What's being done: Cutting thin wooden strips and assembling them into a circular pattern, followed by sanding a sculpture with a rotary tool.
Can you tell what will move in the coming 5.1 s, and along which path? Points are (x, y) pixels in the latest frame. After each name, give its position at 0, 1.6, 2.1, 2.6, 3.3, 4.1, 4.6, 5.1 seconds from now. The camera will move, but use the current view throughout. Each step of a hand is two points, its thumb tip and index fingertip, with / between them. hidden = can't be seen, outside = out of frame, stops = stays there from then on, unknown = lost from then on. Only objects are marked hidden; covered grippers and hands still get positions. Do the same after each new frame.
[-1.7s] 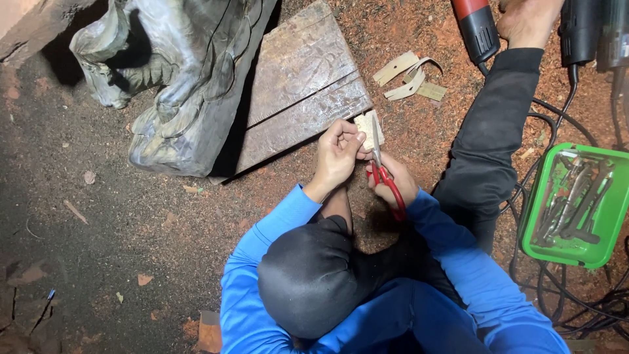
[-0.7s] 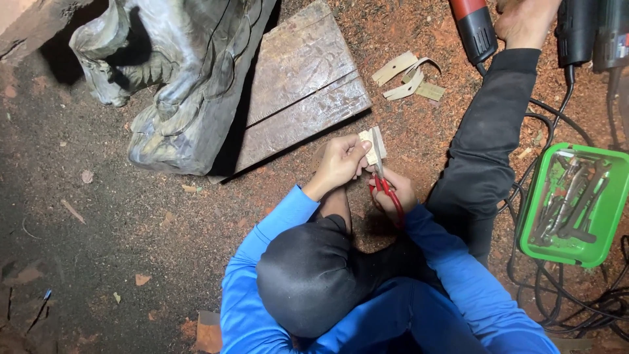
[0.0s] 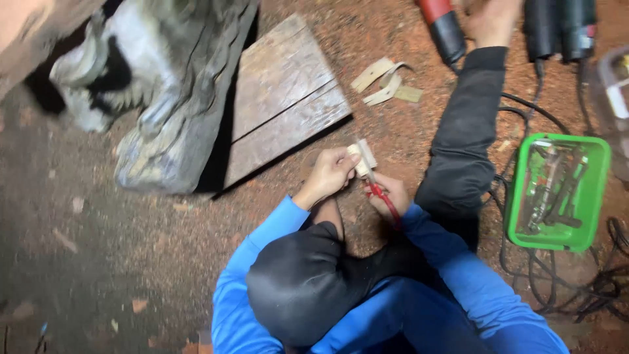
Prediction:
red-handled scissors: (374, 185) (606, 330) (592, 182) (558, 215) (546, 196) (579, 205) (602, 212) (602, 212)
red and black rotary tool: (440, 20) (440, 20) (440, 20) (440, 20) (440, 20) (440, 20) (440, 20) (457, 13)
tan strip with slit ends: (359, 158) (406, 154) (403, 146) (445, 124) (453, 101) stops
left hand: (356, 153)/(354, 170) (375, 141)/(377, 136) (373, 141)/(375, 132) (416, 156)/(410, 127) (375, 162)/(371, 152) (386, 215)/(385, 204) (523, 317)/(529, 333) (520, 287)/(526, 296)
right hand: (372, 197)/(369, 174) (592, 326)/(616, 335) (587, 205)/(624, 182) (537, 44)/(525, 38) (544, 212)/(567, 199) (570, 185)/(575, 189) outside (462, 46)/(484, 40)

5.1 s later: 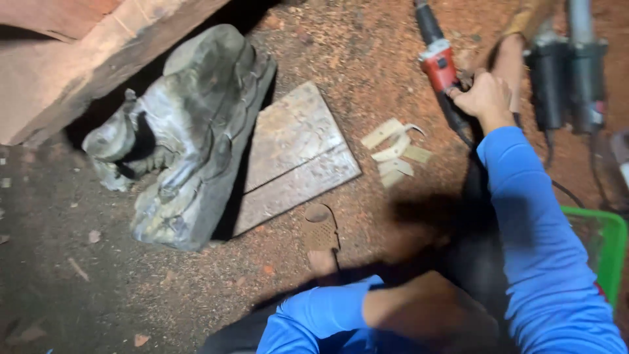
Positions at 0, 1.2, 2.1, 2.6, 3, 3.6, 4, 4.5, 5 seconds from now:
red and black rotary tool: (441, 71) (378, 264) (285, 285) outside outside outside outside (359, 348) outside
green plastic tool basket: (598, 256) (598, 256) (613, 266) (606, 271) (553, 276) stops
small metal wrench: hidden hidden hidden hidden hidden (362, 297) (361, 309) (380, 305) (378, 290)
worn round sanding wheel: hidden (259, 177) (260, 232) (261, 254) (358, 303) (346, 318) (346, 307) (343, 307) (340, 307)
left hand: (466, 341)/(471, 350) (313, 205)/(315, 190) (280, 241)/(279, 251) (324, 268)/(316, 257) (359, 330)/(361, 294) (355, 312)/(355, 285) (346, 312)/(345, 291) (362, 300)/(361, 293) (367, 324)/(387, 324)
right hand: (457, 91)/(479, 87) (370, 263)/(381, 226) (581, 307)/(585, 304) (579, 306)/(578, 305) (552, 278)/(559, 278) (375, 303)/(365, 294) (388, 322)/(365, 309) (396, 316)/(391, 308) (372, 278)/(370, 264)

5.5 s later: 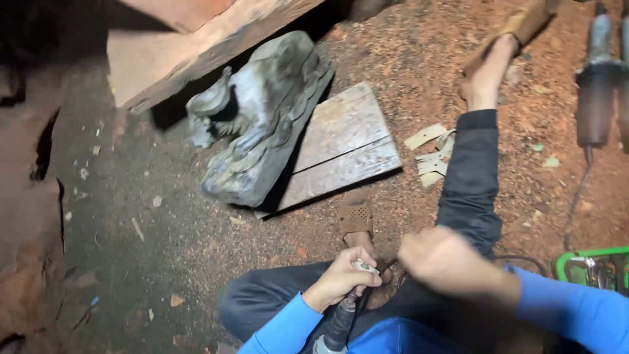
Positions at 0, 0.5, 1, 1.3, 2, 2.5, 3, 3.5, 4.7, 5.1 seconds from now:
red and black rotary tool: (334, 339) (321, 353) outside outside outside outside outside outside outside outside
small metal wrench: (387, 265) (356, 141) (363, 152) stops
worn round sanding wheel: (365, 267) (359, 261) (371, 265) (368, 272) (371, 282) (390, 276) (388, 273) (362, 280) (361, 285) (401, 224)
left hand: (375, 280)/(370, 268) (360, 281)/(362, 258) (363, 289)/(361, 296) (360, 296)/(359, 301) (371, 305)/(369, 306) (379, 302)/(380, 306) (378, 300)/(378, 304) (364, 299)/(361, 308) (354, 301)/(358, 312) (361, 281)/(375, 279)
right hand: (409, 256)/(408, 249) (368, 149)/(371, 143) (376, 261)/(372, 258) (375, 267)/(368, 262) (381, 275)/(373, 270) (407, 268)/(404, 265) (406, 271)/(403, 265) (370, 267)/(367, 261) (367, 285)/(362, 285) (406, 225)/(404, 225)

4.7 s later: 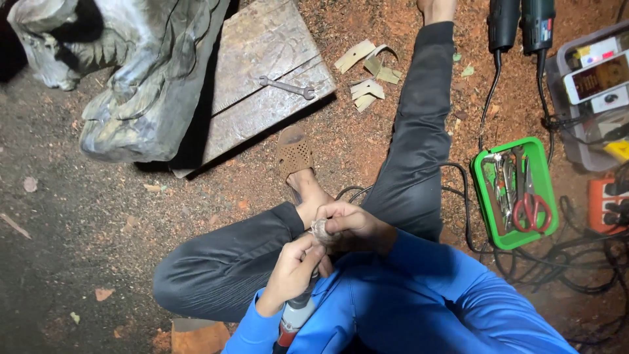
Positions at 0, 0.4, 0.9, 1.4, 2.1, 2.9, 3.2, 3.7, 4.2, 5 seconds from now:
red and black rotary tool: (292, 325) (301, 320) (299, 320) (289, 326) hidden hidden hidden (304, 281) (317, 280) (313, 342)
worn round sanding wheel: (322, 230) (347, 159) (309, 67) (313, 40) (326, 110) hidden hidden hidden hidden hidden
long tan strip with hole: (354, 55) (354, 55) (354, 55) (354, 55) (354, 55) (354, 55) (354, 55) (354, 55) (343, 92) (318, 171)
left hand: (320, 249)/(326, 258) (322, 227)/(335, 220) (330, 223)/(339, 230) (324, 230)/(331, 236) (324, 241)/(330, 239) (329, 240)/(336, 239) (331, 233)/(337, 231) (315, 219)/(323, 218) (322, 226)/(329, 219) (310, 228)/(305, 225)
right hand: (329, 228)/(323, 231) (352, 158)/(351, 159) (313, 68)/(318, 67) (319, 37)/(319, 39) (334, 103)/(330, 96) (282, 29)/(266, 19) (318, 64)/(304, 53) (346, 75)/(340, 66) (361, 74)/(356, 61) (335, 178)/(320, 164)

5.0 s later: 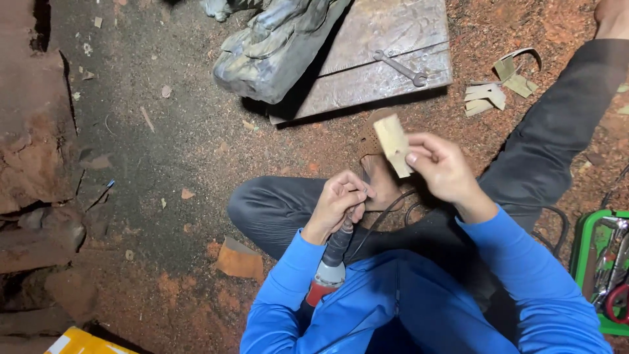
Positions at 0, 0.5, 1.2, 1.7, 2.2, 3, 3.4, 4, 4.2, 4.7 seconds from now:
red and black rotary tool: (323, 285) (321, 285) (326, 280) (328, 269) (329, 266) (322, 270) (327, 268) (332, 272) (332, 275) (325, 272)
long tan strip with hole: (394, 146) (359, 185) (367, 193) (369, 187) (370, 185) (366, 188) (371, 184) (374, 188) (375, 191) (376, 192)
pale strip with hole: (486, 91) (486, 91) (486, 100) (479, 98) (480, 99) (503, 107) (470, 123) (424, 121) stops
tan strip with slit ends: (483, 99) (483, 99) (484, 105) (462, 88) stops
short tan strip: (479, 107) (479, 107) (480, 113) (453, 131) (475, 130) stops
left hand: (362, 193)/(359, 190) (360, 195)/(361, 177) (357, 191)/(358, 179) (357, 188)/(359, 175) (357, 187)/(360, 174) (356, 188)/(358, 176) (367, 191)/(365, 171) stops
right hand: (408, 158)/(400, 139) (381, 191)/(369, 190) (497, 106)/(508, 83) (463, 139)/(459, 117) (480, 112)/(486, 99) (513, 86)/(504, 105) (478, 111)/(469, 112) (437, 150)/(435, 121) (449, 121)/(453, 96) (448, 107)/(452, 100)

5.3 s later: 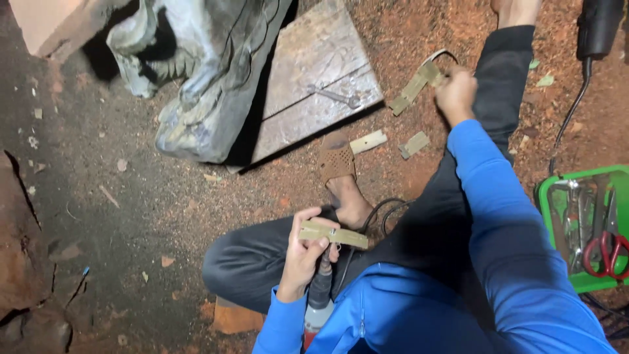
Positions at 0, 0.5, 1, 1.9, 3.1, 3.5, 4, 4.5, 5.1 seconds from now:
red and black rotary tool: (314, 326) (319, 303) (311, 328) (308, 335) (316, 331) (314, 324) (314, 334) (316, 334) (320, 331)
curled tan strip: (436, 62) (443, 47) (414, 102) (315, 248) (332, 243) (316, 231) (308, 264) (298, 270) (315, 253)
tan strip with slit ends: (409, 92) (409, 92) (409, 92) (409, 92) (409, 92) (412, 85) (352, 222) (340, 238) (341, 237)
left hand: (326, 237)/(319, 210) (330, 236)/(322, 206) (329, 243)/(318, 211) (338, 245)/(314, 211) (345, 248)/(328, 232) (343, 245)/(325, 228) (354, 243)/(329, 227) (335, 253)/(320, 233) (331, 271)/(310, 223)
right hand: (440, 87)/(442, 80) (452, 43)/(448, 48) (430, 96)/(425, 87) (367, 233)/(352, 227) (412, 114)/(418, 99) (408, 109)/(400, 98) (355, 226)/(361, 236) (351, 255)/(340, 245) (352, 246)/(334, 244)

